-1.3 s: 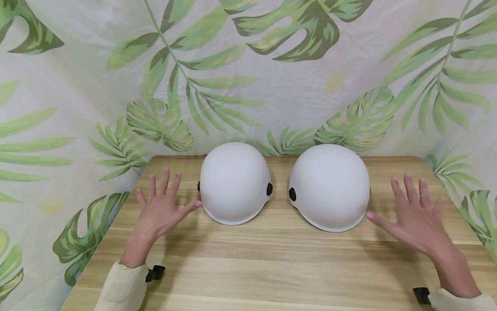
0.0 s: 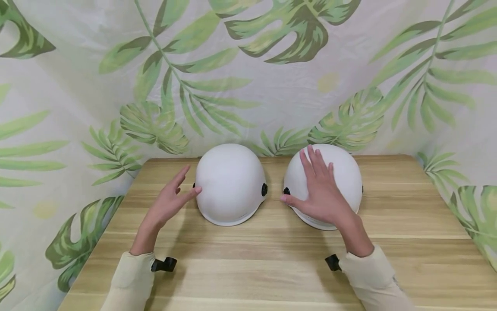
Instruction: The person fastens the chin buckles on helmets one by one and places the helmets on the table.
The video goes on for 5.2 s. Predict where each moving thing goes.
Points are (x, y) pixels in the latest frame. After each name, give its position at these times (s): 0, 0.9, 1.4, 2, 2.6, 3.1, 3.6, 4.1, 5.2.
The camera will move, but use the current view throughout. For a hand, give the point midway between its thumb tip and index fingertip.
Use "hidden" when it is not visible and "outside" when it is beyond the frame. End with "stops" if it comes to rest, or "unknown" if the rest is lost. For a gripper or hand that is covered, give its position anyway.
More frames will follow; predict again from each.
right hand: (283, 173) (250, 174) (244, 175) stops

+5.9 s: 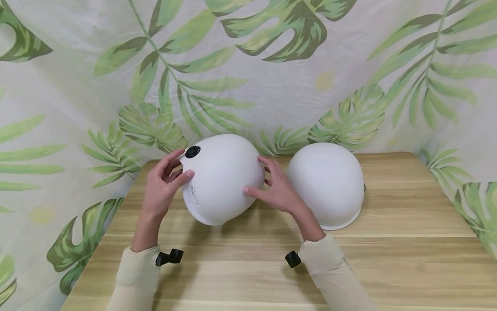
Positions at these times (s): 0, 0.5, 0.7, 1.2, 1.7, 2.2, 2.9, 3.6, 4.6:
white helmet with black lining and chin strap: (222, 179) (226, 177) (225, 178) (225, 178) (229, 178) (239, 177) (245, 175) (237, 174) (233, 178)
left hand: (181, 161) (187, 157) (191, 157) (200, 158) (206, 162) (190, 162) (200, 175) (195, 174) (185, 168)
right hand: (243, 172) (244, 170) (242, 173) (241, 173) (239, 171) (252, 162) (263, 156) (261, 164) (260, 169)

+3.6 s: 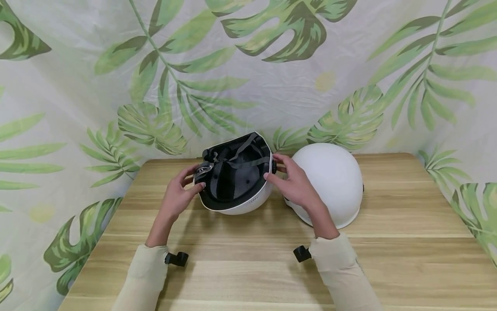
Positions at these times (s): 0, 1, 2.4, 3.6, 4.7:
white helmet with black lining and chin strap: (236, 175) (232, 178) (232, 184) (232, 189) (230, 183)
left hand: (195, 174) (185, 168) (187, 169) (185, 171) (179, 166)
right hand: (260, 164) (259, 169) (259, 174) (259, 178) (253, 169)

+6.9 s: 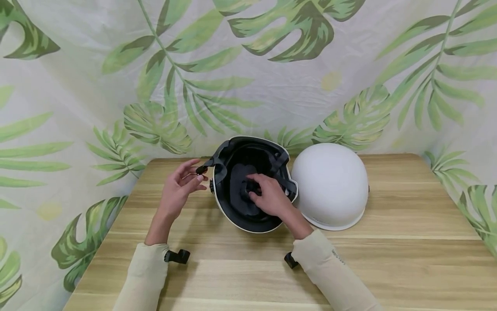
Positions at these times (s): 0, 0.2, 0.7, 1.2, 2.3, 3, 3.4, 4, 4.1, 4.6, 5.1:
white helmet with black lining and chin strap: (252, 184) (252, 183) (251, 184) (250, 185) (243, 185) (239, 182) (237, 183) (237, 189) (238, 189) (238, 197) (234, 204)
left hand: (194, 168) (192, 166) (190, 165) (192, 166) (198, 160) (200, 154) (202, 154) (215, 166) (218, 171) stops
right hand: (239, 184) (239, 184) (237, 188) (232, 188) (229, 185) (250, 165) (261, 161) (256, 171) (256, 172) (251, 185) (244, 190)

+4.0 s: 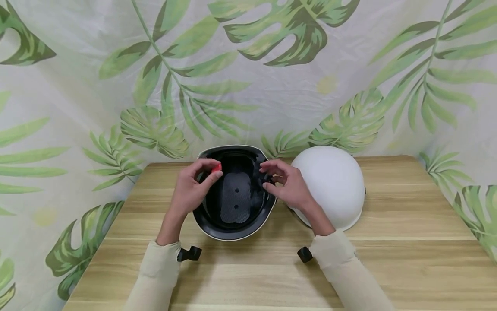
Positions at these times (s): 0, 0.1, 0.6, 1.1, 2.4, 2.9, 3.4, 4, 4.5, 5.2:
white helmet with black lining and chin strap: (234, 192) (234, 192) (234, 201) (230, 207) (231, 205) (231, 206) (232, 206) stops
left hand: (212, 170) (215, 174) (218, 178) (218, 176) (222, 175) (221, 179) (222, 180) (225, 183) (224, 182) (230, 185)
right hand: (253, 174) (253, 175) (248, 188) (241, 193) (238, 182) stops

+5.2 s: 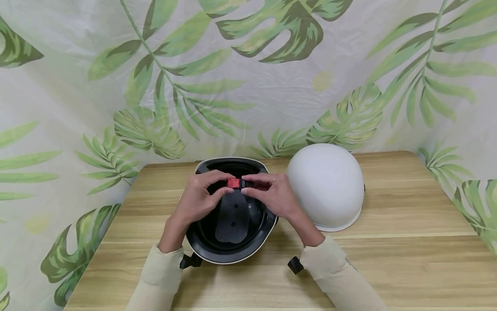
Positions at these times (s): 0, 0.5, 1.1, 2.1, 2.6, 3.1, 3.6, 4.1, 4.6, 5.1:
white helmet with black lining and chin strap: (231, 210) (232, 207) (229, 204) (231, 190) (227, 186) (226, 182) stops
left hand: (226, 186) (225, 183) (207, 180) (193, 172) (189, 171) (187, 176) (182, 175) stops
right hand: (234, 184) (235, 182) (250, 175) (258, 169) (252, 174) (251, 174) (250, 180) (250, 186) stops

